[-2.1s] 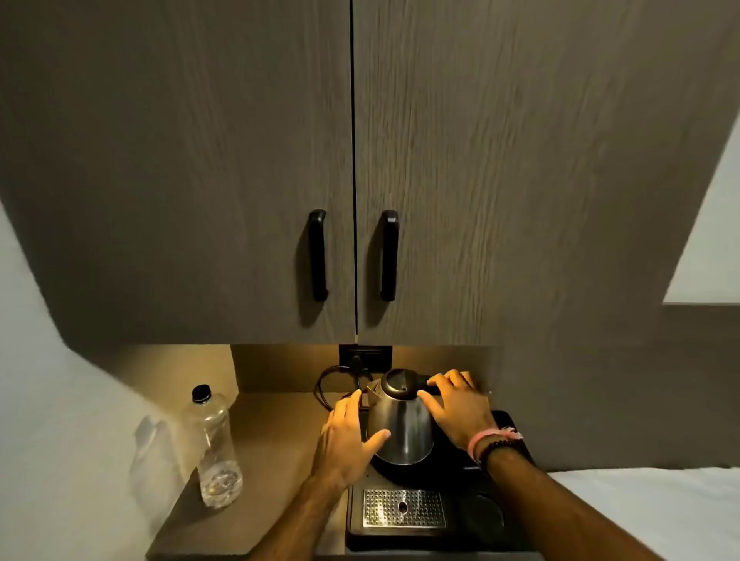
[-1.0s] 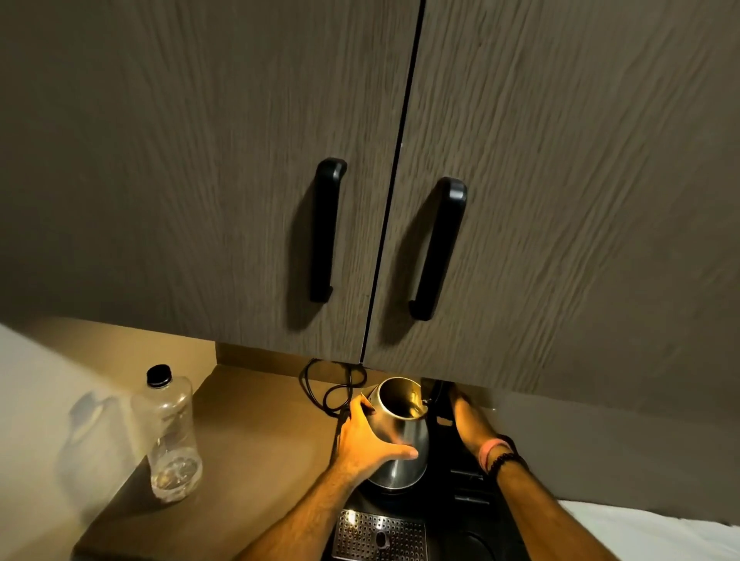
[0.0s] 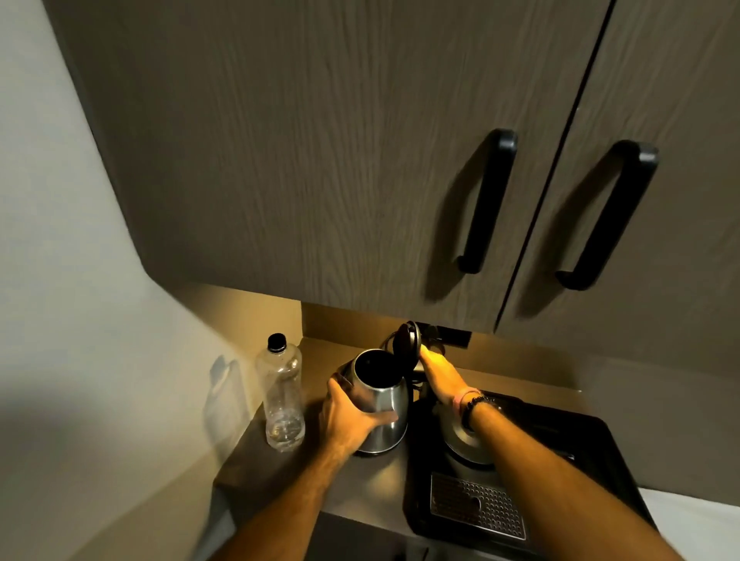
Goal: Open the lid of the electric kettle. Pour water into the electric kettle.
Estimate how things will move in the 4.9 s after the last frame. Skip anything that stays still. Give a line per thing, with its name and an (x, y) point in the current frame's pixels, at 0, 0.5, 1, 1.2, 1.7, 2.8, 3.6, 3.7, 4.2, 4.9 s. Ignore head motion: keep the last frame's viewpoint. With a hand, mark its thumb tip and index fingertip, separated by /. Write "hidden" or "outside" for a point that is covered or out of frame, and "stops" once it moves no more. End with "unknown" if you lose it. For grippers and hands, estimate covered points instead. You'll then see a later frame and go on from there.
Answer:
stainless steel electric kettle: (379, 403) (368, 414) stops
clear plastic water bottle: (281, 393) (281, 393) (283, 396) (282, 396) (286, 394) (285, 388) (304, 397) (293, 396) stops
black bottle cap: (276, 342) (276, 342) (276, 341) (273, 340) (281, 336) (315, 467) stops
left hand: (402, 416)/(345, 381) (372, 417)/(327, 386) (281, 338)/(277, 328) (284, 339)/(276, 334) (297, 340)/(275, 331) (313, 393)/(271, 375) (316, 424)/(310, 371) (311, 420)/(307, 371) (309, 417)/(307, 369) (308, 414)/(306, 367)
right hand: (413, 345)/(403, 349) (397, 358)/(391, 355) (395, 355)/(391, 355) (394, 351)/(392, 358) (395, 349)/(391, 359) (398, 365)/(414, 344) stops

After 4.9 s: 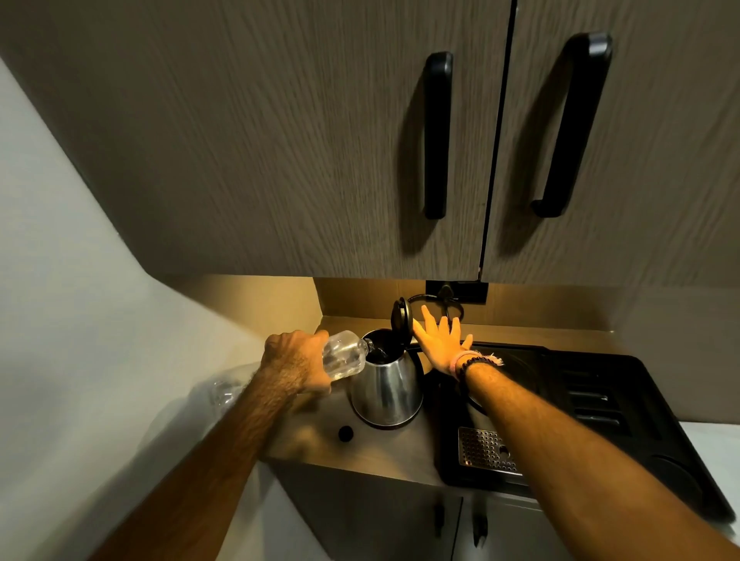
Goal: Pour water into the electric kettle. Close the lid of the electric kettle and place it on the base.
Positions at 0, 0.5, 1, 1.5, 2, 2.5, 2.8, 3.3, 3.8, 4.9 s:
stainless steel electric kettle: (386, 381) (386, 381) (386, 381) (386, 381) (386, 381) (386, 381) (386, 381) (385, 380) (394, 379) (449, 345)
black bottle cap: (346, 434) (346, 434) (346, 434) (348, 435) (329, 370) (285, 325) stops
left hand: (328, 384)/(320, 342) (334, 377)/(296, 347) (329, 374)/(284, 359) (354, 441)/(349, 433) (334, 376)/(331, 361) (292, 318)/(283, 315) (292, 319)/(284, 317) (325, 324)/(312, 304) (397, 371)/(368, 331) (465, 342)/(409, 308)
right hand: (408, 324)/(426, 310) (406, 322)/(424, 309) (407, 324)/(423, 310) (406, 322)/(424, 310) (405, 323)/(422, 310) (407, 321)/(422, 310) (408, 323)/(422, 310) (390, 320)/(412, 308) (408, 341)/(421, 319) (482, 326)/(482, 312)

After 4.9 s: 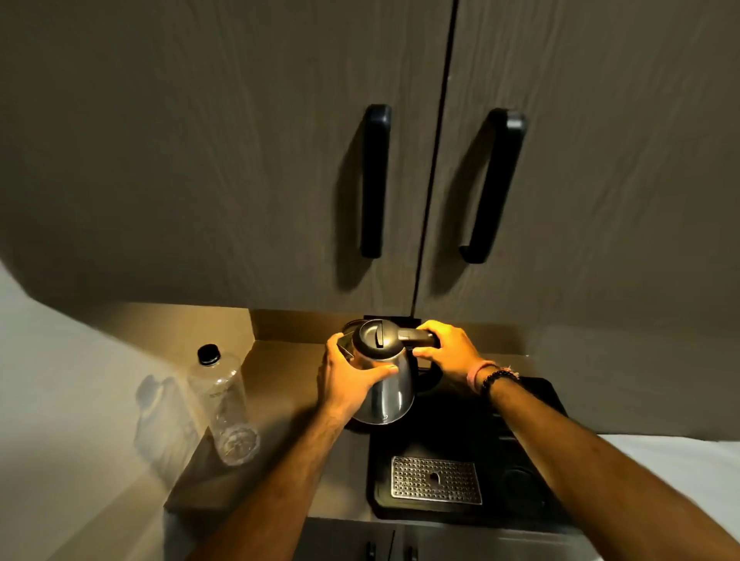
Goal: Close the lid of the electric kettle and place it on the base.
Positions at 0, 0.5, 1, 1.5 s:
stainless steel electric kettle: (383, 374) (439, 381) (442, 386) (448, 391)
left hand: (398, 371)/(345, 336) (458, 376)/(404, 339) (461, 389)/(400, 341) (456, 399)/(404, 337)
right hand: (415, 354)/(415, 340) (473, 362)/(473, 349) (482, 370)/(489, 340) (480, 388)/(497, 349)

